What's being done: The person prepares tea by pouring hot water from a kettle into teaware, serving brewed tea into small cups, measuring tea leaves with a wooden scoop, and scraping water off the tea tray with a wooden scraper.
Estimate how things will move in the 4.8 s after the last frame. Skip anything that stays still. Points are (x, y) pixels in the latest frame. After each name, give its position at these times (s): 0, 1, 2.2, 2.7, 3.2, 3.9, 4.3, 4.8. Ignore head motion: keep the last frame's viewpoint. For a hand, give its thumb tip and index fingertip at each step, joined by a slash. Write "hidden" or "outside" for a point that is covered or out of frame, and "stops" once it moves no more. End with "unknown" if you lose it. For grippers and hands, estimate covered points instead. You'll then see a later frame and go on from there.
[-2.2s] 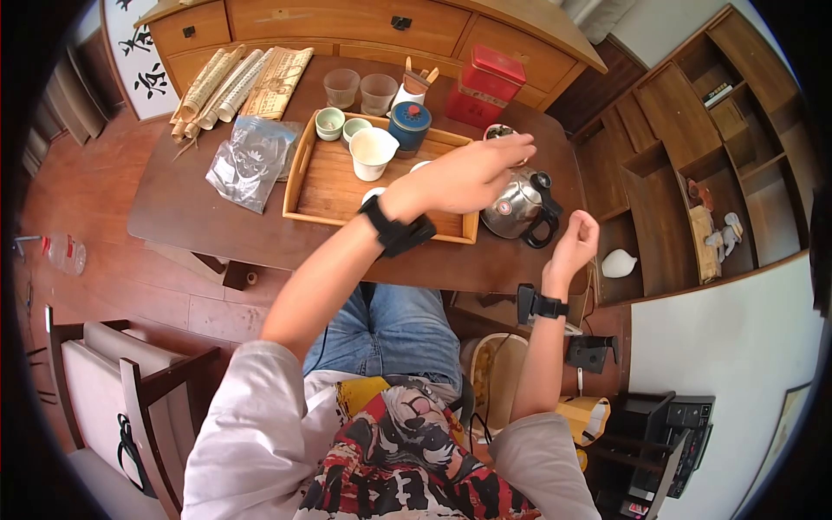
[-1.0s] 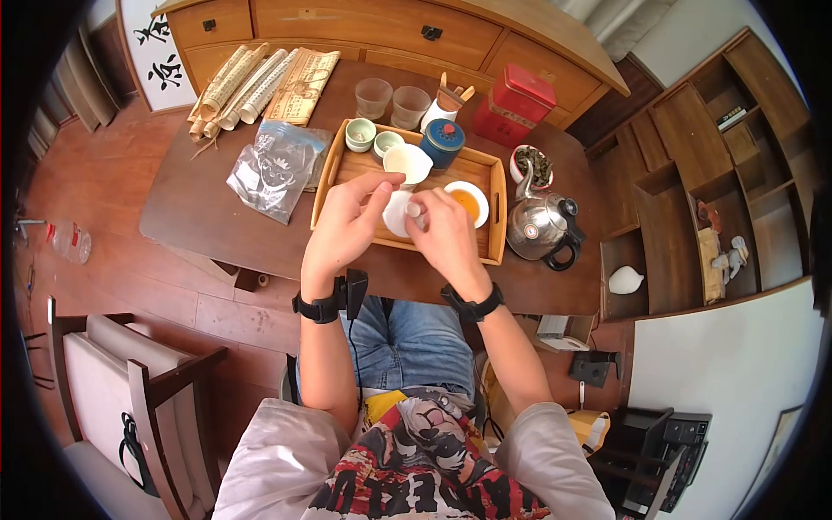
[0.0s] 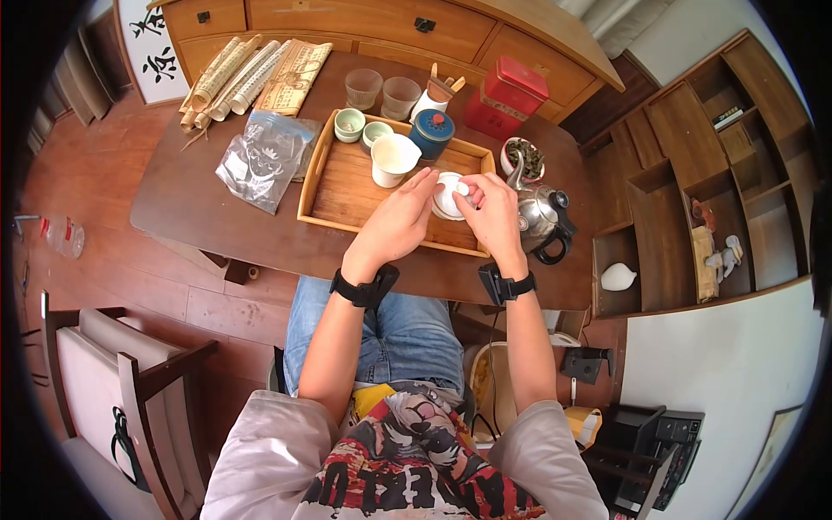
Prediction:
left hand: (431, 198)/(438, 175) (431, 197)/(437, 174) (431, 196)/(438, 175) (436, 199)/(442, 173) (413, 205)/(418, 187) (371, 200)/(375, 205) (375, 200)/(364, 172) (370, 192)/(355, 164)
right hand: (456, 195)/(464, 183) (453, 195)/(461, 182) (452, 197)/(461, 183) (469, 208)/(477, 189) (452, 216)/(448, 221) (446, 237)/(445, 240) (458, 212)/(473, 187) (426, 152)/(437, 109)

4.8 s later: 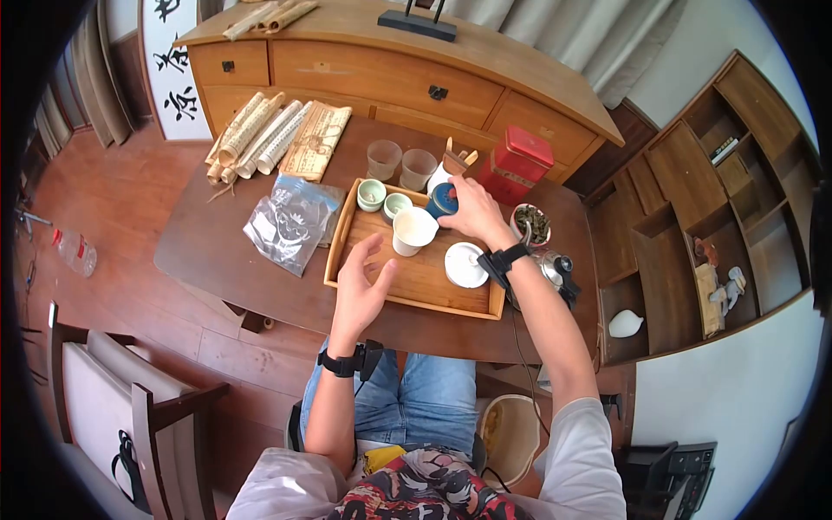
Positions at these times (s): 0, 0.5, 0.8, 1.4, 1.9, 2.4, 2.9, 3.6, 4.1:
blue tea canister: (443, 200) (464, 208) (486, 217) stops
white tea pitcher: (413, 230) (413, 230) (413, 230) (413, 230) (413, 234) (439, 215) (448, 215) (441, 217) (448, 214)
left hand: (393, 263)/(379, 235) (382, 261)/(374, 235) (389, 263)/(382, 239) (397, 264)/(387, 232) (396, 262)/(397, 233) (383, 257)/(385, 234) (377, 253)/(375, 233) (376, 254)/(374, 233) (356, 246)/(353, 227)
right hand: (442, 222)/(452, 182) (461, 223)/(475, 192) (482, 229)/(496, 200) (473, 225)/(493, 189) (402, 236)/(436, 214) (444, 229)/(441, 179) (461, 225)/(436, 183) (451, 227)/(427, 185) (390, 218)/(402, 191)

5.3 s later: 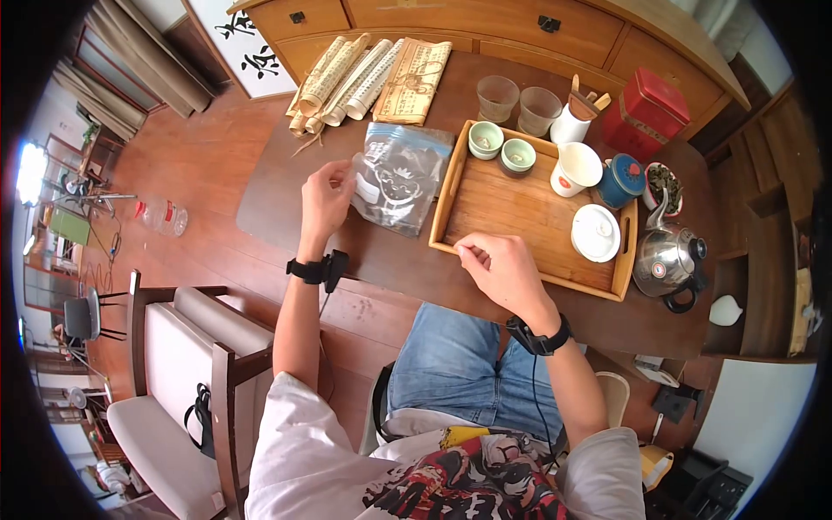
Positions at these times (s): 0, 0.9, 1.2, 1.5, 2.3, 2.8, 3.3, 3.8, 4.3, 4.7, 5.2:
clear zip bag: (399, 178) (306, 173) stops
brown cloth: (443, 169) (443, 169) (420, 163) (412, 177) (426, 269) (557, 313) (635, 329) (632, 323) (696, 348) stops
steel gooseneck kettle: (667, 263) (667, 263) (667, 263) (667, 263) (667, 263) (667, 263) (667, 263) (667, 263) (678, 270) (672, 267) (703, 289)
left hand: (353, 180)/(342, 160) (354, 168)/(352, 145) (424, 170)/(438, 141) (423, 203)/(440, 172) (431, 292)/(424, 252) (562, 338)/(561, 298) (634, 350)/(649, 318) (631, 357)/(642, 312) (692, 297)/(714, 265) (698, 281)/(717, 247) (732, 315)/(751, 285)
right hand: (462, 249)/(461, 250) (464, 254)/(459, 251) (468, 264)/(463, 259) (476, 270)/(470, 266) (592, 296)/(586, 287) (643, 309)/(639, 302) (686, 322)/(682, 314) (699, 316)/(698, 307) (701, 275)/(675, 285) (702, 271)/(678, 286) (732, 314)/(717, 311)

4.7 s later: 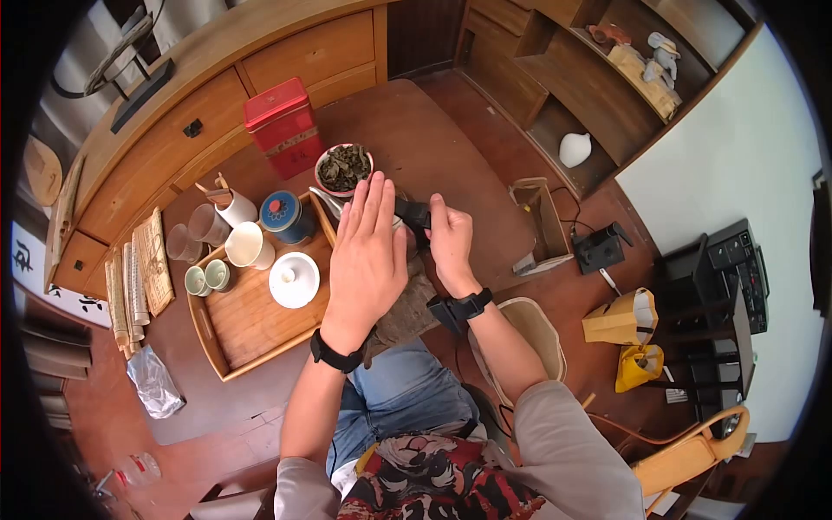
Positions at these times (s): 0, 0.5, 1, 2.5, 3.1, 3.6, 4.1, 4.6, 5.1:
brown cloth: (408, 309) (408, 309) (408, 309) (345, 224) (377, 226) (297, 326) (240, 408) (184, 348) (172, 327)
steel gooseneck kettle: (393, 227) (460, 200) (481, 209) stops
left hand: (397, 230)/(387, 183) (490, 206)/(485, 156) (516, 224)/(511, 176) (362, 299)/(340, 259) (360, 310)/(336, 271) (348, 329)/(319, 286) (253, 384)/(206, 342) (169, 402)/(143, 383) (173, 385)/(156, 367)
right hand: (434, 194)/(424, 229) (521, 184)/(499, 199) (543, 204)/(520, 213) (368, 254)/(350, 235) (391, 240)/(383, 208) (395, 336)/(381, 311) (267, 418)/(245, 414) (194, 353)/(175, 341) (179, 327)/(168, 319)

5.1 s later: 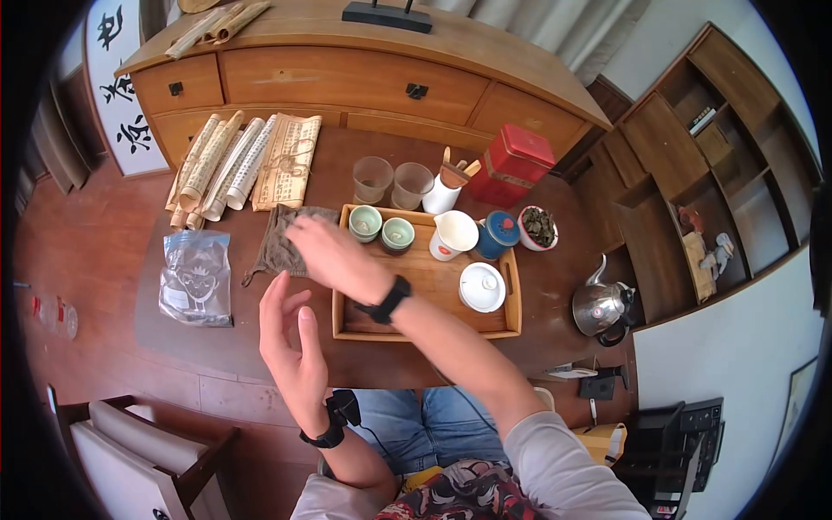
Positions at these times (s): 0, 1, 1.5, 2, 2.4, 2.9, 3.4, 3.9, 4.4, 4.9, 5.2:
wooden scraper: (454, 175) (372, 271) (302, 314) (319, 287) (314, 346) (296, 306) (277, 296) (288, 346) (246, 252) (254, 285) (290, 346)
left hand: (303, 309)/(286, 273) (367, 321)/(342, 276) (295, 332)/(297, 317) (309, 310)/(313, 298) (310, 368)/(312, 347) (282, 331)/(291, 308) (260, 310)/(272, 293) (275, 366)/(285, 346) (239, 259)/(242, 255) (245, 291)/(248, 290) (283, 360)/(290, 343)
right hand: (309, 248)/(298, 231) (394, 260)/(397, 246) (377, 328)/(368, 314) (376, 329)/(366, 317) (358, 316)/(348, 307) (360, 312)/(351, 303) (372, 322)/(361, 311) (382, 321)/(369, 310) (387, 326)/(375, 317) stops

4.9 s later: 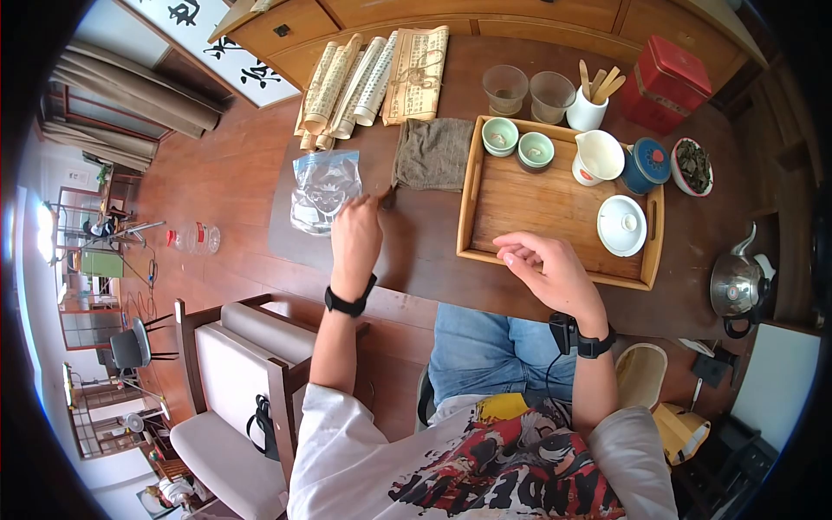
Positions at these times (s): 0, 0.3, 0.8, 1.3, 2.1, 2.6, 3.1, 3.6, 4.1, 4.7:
wooden scraper: (382, 199) (411, 260) (446, 202) (444, 279) (423, 266) (444, 274) (436, 275) (420, 271) (477, 283) (644, 309)
left hand: (371, 205)/(376, 204) (401, 274)/(411, 257) (430, 223)/(442, 207) (423, 305)/(437, 282) (404, 285)/(409, 270) (442, 282)/(439, 268) (432, 280)/(427, 266) (411, 281)/(409, 269) (465, 295)/(465, 286) (615, 328)/(624, 313)
right hand: (506, 255)/(499, 243) (505, 254)/(498, 242) (509, 259)/(503, 245) (507, 259)/(500, 247) (507, 265)/(500, 252) (515, 262)/(509, 248) (441, 304)/(435, 271) (408, 279)/(411, 265) (469, 291)/(468, 277) (637, 312)/(632, 302)

